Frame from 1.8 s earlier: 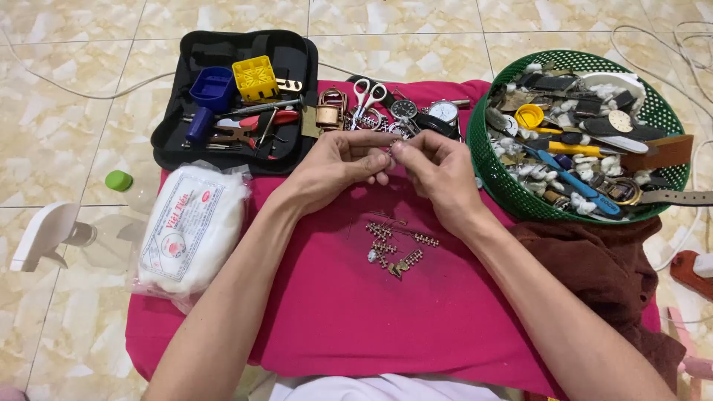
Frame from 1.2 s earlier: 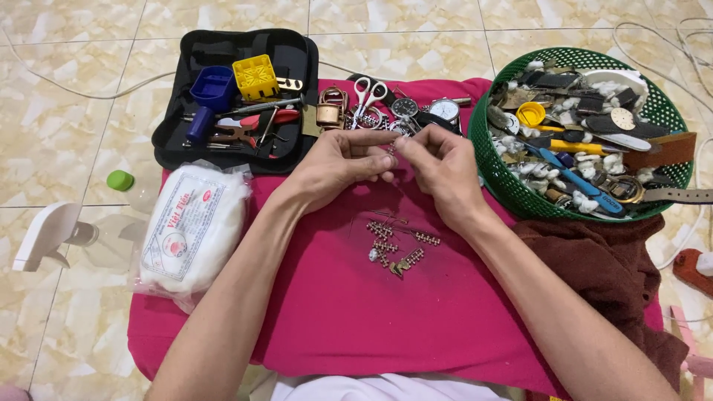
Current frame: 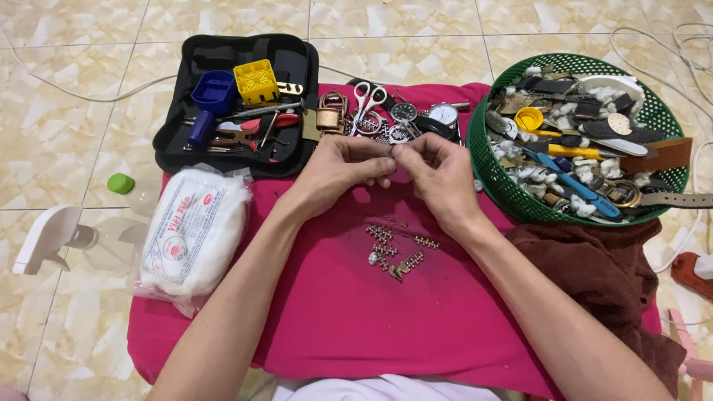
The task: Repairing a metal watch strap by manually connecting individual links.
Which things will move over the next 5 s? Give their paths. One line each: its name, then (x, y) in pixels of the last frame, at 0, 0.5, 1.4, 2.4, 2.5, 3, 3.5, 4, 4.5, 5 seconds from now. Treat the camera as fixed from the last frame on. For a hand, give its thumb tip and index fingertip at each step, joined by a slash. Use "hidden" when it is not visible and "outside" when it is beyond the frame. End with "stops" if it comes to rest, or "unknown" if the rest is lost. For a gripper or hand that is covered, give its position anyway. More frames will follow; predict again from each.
left hand: (390, 169)/(394, 152) (390, 167)/(394, 153) (388, 163)/(391, 147) (387, 164)/(391, 149) (387, 163)/(391, 148) (387, 164)/(391, 150) (389, 166)/(391, 150) (389, 166)/(391, 151) (383, 156)/(391, 148) (382, 151)/(394, 140)
right hand: (396, 150)/(399, 159) (408, 141)/(410, 156) (400, 142)/(403, 157) (403, 141)/(407, 158) (396, 150)/(402, 164) (399, 143)/(406, 161) (406, 142)/(411, 160) (397, 146)/(407, 163) (404, 142)/(409, 159) (396, 153)/(395, 160)

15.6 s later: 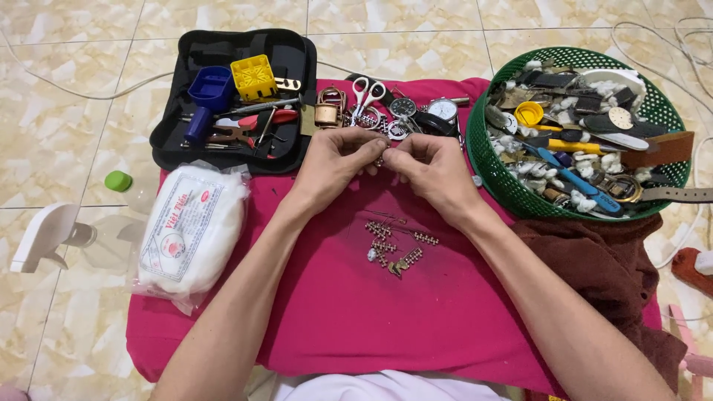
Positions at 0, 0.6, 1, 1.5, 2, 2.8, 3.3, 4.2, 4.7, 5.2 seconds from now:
right hand: (387, 158)/(390, 167) (382, 165)/(384, 174) (378, 172)/(381, 179) (382, 162)/(385, 171) (388, 160)/(387, 165) (396, 155)/(389, 155) (396, 155)/(391, 157) (393, 163)/(393, 168) (393, 157)/(395, 164) (393, 152)/(397, 163)

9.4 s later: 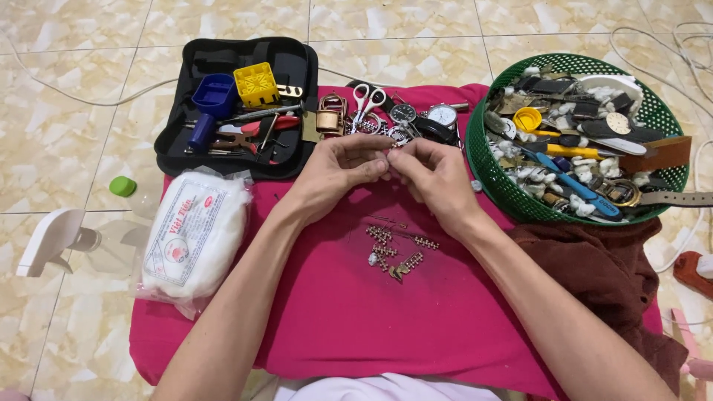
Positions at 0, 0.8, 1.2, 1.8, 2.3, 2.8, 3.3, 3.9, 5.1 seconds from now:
left hand: (387, 169)/(390, 141) (390, 168)/(392, 149) (389, 169)/(391, 153) (389, 173)/(394, 158) (390, 173)/(394, 157) (389, 172)/(393, 154) (389, 172)/(391, 155) (388, 171)/(390, 154) (381, 156)/(388, 139)
right hand: (392, 156)/(393, 167) (407, 150)/(402, 140) (405, 152)/(406, 133) (406, 151)/(405, 136) (407, 152)/(406, 136) (404, 153)/(403, 136) (403, 152)/(402, 137) (397, 161)/(396, 144) (395, 160)/(400, 145)

